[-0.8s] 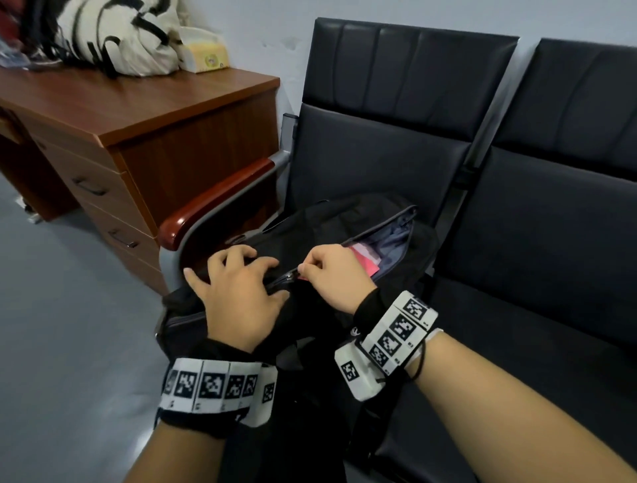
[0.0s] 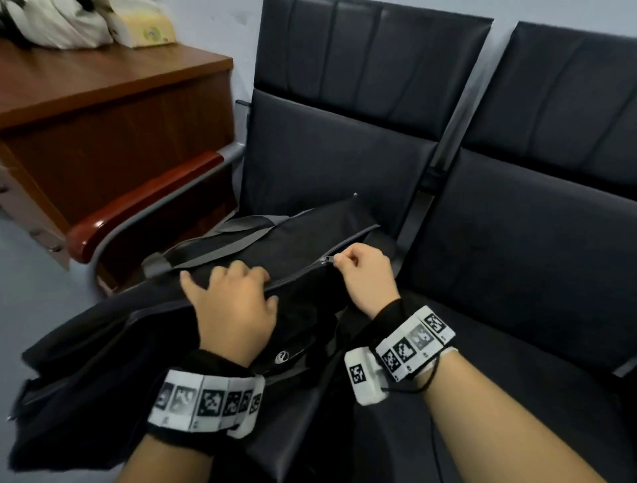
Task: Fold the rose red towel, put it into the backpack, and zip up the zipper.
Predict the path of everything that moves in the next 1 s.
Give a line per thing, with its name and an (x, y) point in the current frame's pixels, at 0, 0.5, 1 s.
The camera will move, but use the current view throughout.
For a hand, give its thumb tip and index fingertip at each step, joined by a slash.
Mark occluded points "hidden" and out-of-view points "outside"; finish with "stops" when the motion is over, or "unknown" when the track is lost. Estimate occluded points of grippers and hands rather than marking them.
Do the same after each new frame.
black backpack with gray straps: (224, 309) (246, 297) (257, 301)
left hand: (274, 295)/(266, 279) (304, 268)/(294, 272) (299, 276)/(292, 281)
right hand: (339, 255)/(343, 270) (377, 235)/(380, 246) (400, 251)/(392, 256)

